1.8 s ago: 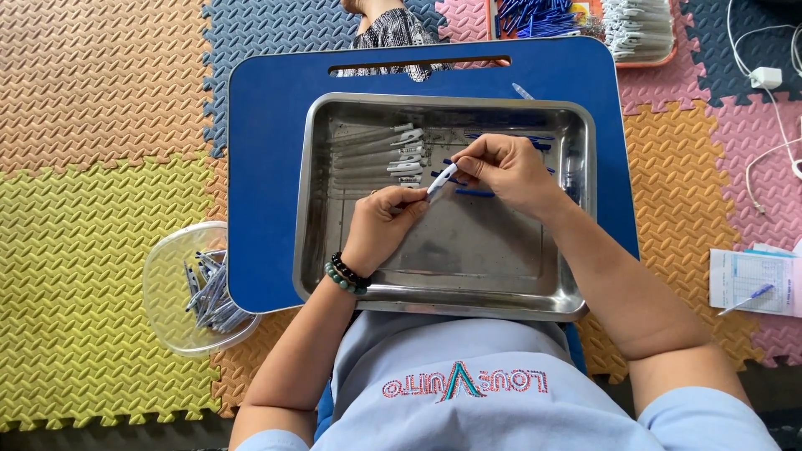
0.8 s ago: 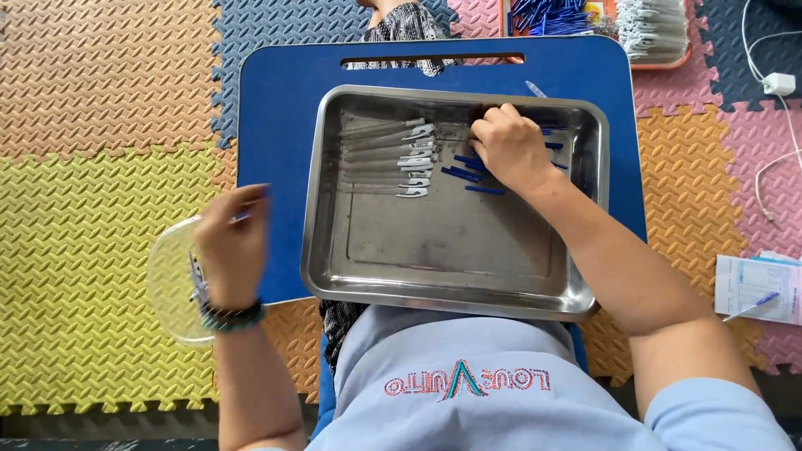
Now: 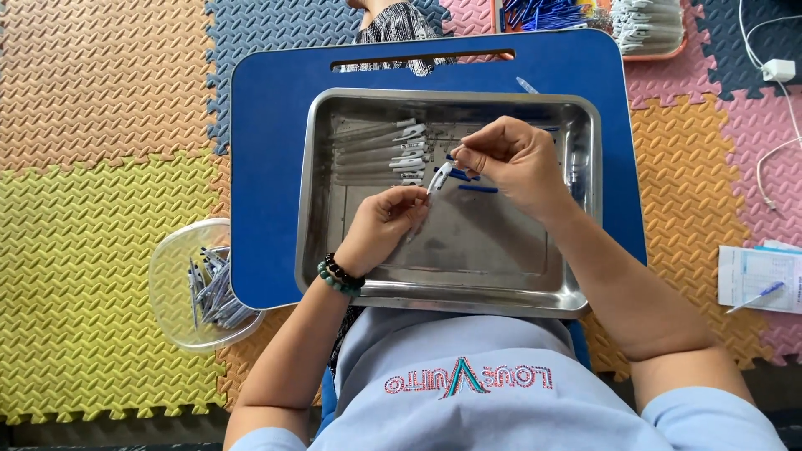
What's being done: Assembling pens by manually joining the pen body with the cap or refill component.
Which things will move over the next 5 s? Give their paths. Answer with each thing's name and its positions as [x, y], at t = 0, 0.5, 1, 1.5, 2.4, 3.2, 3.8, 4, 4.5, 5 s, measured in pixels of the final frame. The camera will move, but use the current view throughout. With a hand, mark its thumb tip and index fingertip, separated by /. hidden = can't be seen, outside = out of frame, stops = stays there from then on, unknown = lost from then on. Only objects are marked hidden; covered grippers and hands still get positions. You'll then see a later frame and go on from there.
clear pen with white clip: [431, 190] [431, 198] [425, 190] [423, 185] [444, 206] [421, 183] [432, 192] [433, 190] [422, 185] [427, 185]
thin blue ink refill: hidden hidden hidden [523, 124] [474, 182] hidden hidden hidden hidden hidden
blue pen plunger: [560, 209] [560, 209] [560, 209] [560, 209] hidden hidden [464, 170] [463, 169] [454, 157] hidden
left hand: [424, 211]/[431, 197] [424, 214]/[431, 202] [421, 210]/[426, 196] [418, 206]/[421, 192] [432, 219]/[439, 205] [421, 201]/[422, 184] [425, 206]/[430, 191] [422, 204]/[428, 188] stops
right hand: [457, 153]/[462, 142] [454, 163]/[460, 154] [508, 138]/[505, 132] [534, 129]/[536, 128] [486, 163]/[479, 163] [563, 192]/[569, 191] [472, 167]/[471, 167] [465, 162]/[468, 152] [462, 145]/[458, 146] [454, 155]/[448, 161]

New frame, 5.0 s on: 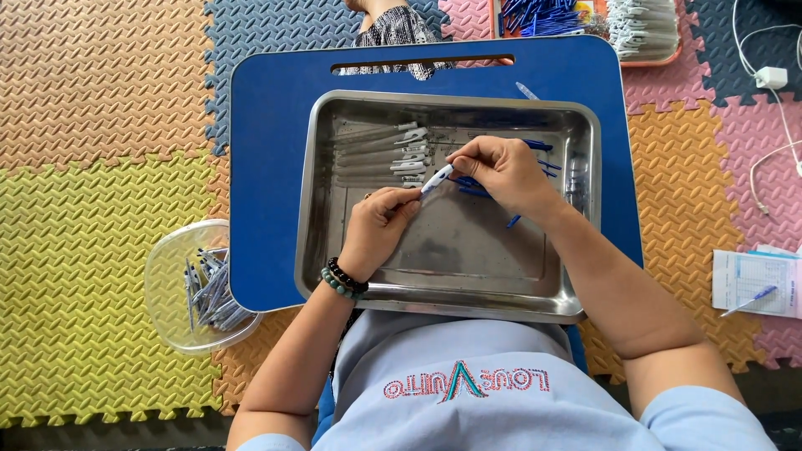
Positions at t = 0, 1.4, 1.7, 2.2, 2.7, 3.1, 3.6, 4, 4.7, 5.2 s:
clear pen with white clip: [378, 183] [378, 183] [378, 183] [390, 189] [417, 180] [423, 188] [430, 196] [424, 190] [424, 188] [437, 203]
thin blue ink refill: hidden hidden hidden hidden hidden hidden hidden [493, 165] [458, 169] hidden
left hand: [416, 202]/[422, 190] [197, 255]/[189, 242] [331, 190]/[336, 179] [382, 193]/[385, 186] [405, 190]/[412, 182] [411, 199]/[419, 190] [417, 207]/[426, 199] [413, 203]/[419, 192] [412, 201]/[421, 191] [423, 211]/[433, 202]
right hand: [454, 158]/[448, 163] [460, 143]/[462, 141] [453, 147]/[460, 142] [458, 140]/[459, 138] [447, 148]/[447, 148] [451, 161]/[449, 157] [458, 171]/[456, 159] [494, 176]/[496, 169] [467, 168]/[467, 165] [455, 195]/[442, 177]

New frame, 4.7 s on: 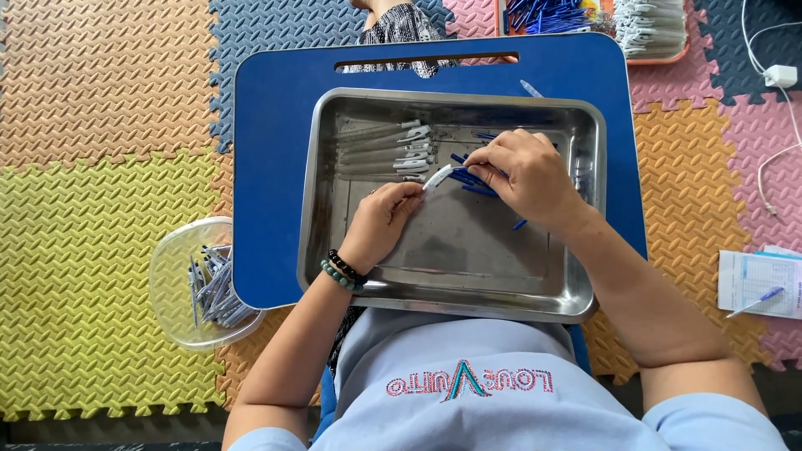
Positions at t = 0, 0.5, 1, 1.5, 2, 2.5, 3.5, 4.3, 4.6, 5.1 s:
clear pen with white clip: [427, 185] [439, 201] [427, 190] [422, 192] [424, 194] [423, 189] [428, 188] [429, 187] [399, 177] hidden
blue pen plunger: [520, 224] [522, 222] [522, 221] [493, 162] [447, 142] [455, 152] [459, 161] hidden hidden hidden
left hand: [415, 199]/[424, 189] [426, 209]/[436, 200] [420, 203]/[429, 193] [417, 200]/[426, 191] [419, 201]/[428, 193] [417, 200]/[425, 190] [417, 198]/[425, 189] [415, 201]/[423, 191] [379, 193]/[387, 178] [205, 259]/[201, 250]
right hand: [471, 165]/[470, 162] [458, 193]/[445, 175] [533, 218]/[534, 207] [498, 167]/[496, 160] [454, 143]/[453, 141] [465, 141]/[465, 144] [463, 147]/[462, 154] [457, 156]/[457, 169] [477, 131]/[475, 132] [508, 139]/[514, 136]

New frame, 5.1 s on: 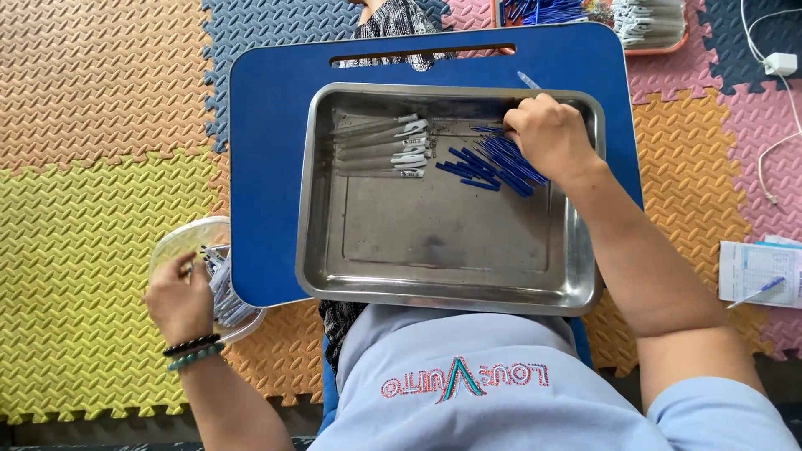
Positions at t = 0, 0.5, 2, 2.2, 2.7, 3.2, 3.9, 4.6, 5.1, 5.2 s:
clear pen with white clip: [381, 173] [390, 175] [418, 180] [420, 182] [422, 186] [421, 185] [420, 181] [413, 180] [422, 185] [422, 184]
thin blue ink refill: hidden hidden hidden hidden [516, 153] [469, 161] [444, 153] hidden hidden hidden
blue pen plunger: hidden hidden hidden hidden hidden hidden hidden [455, 128] [447, 143] [448, 144]
left hand: [203, 259]/[198, 250] [386, 180]/[385, 177] [419, 193]/[418, 178] [419, 194]/[418, 181] [420, 196]/[420, 183] [419, 193]/[419, 181] [417, 191]/[420, 177] [414, 189]/[413, 172] [420, 197]/[421, 178] [419, 196]/[420, 179]
right hand: [506, 133]/[513, 130] [500, 138]/[508, 133] [526, 159]/[530, 156] [524, 154]/[531, 154] [525, 155]/[532, 155] [493, 161]/[491, 155] [463, 138]/[449, 117] [451, 139]/[452, 120] [451, 134]/[454, 121] [452, 132]/[454, 125]

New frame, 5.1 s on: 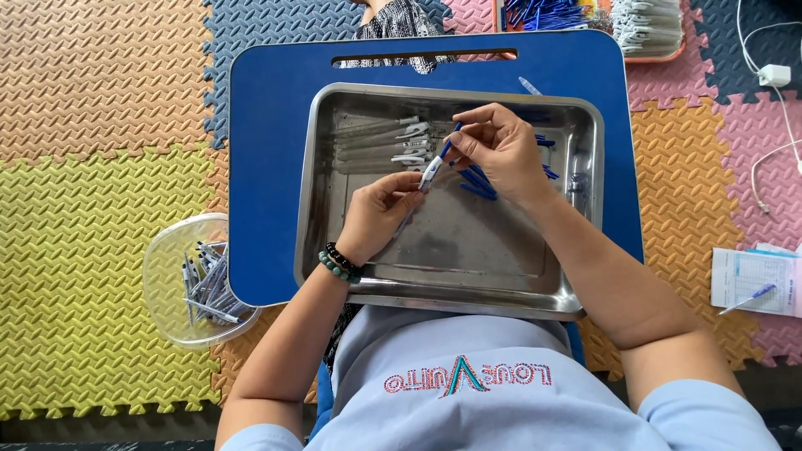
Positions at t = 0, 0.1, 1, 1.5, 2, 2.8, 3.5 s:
clear pen with white clip: [424, 184] [423, 183] [422, 183] [423, 187] [425, 188] [221, 224] [164, 246]
left hand: [420, 196]/[421, 178] [420, 195]/[421, 178] [419, 193]/[421, 180] [421, 197]/[422, 183] [420, 199]/[422, 187] [221, 224]/[158, 179] [162, 246]/[94, 218]
right hand: [453, 134]/[456, 121] [454, 132]/[456, 125] [442, 150]/[444, 158] [441, 155]/[445, 165] [441, 155]/[445, 168] [462, 137]/[465, 129] [457, 130]/[459, 128]

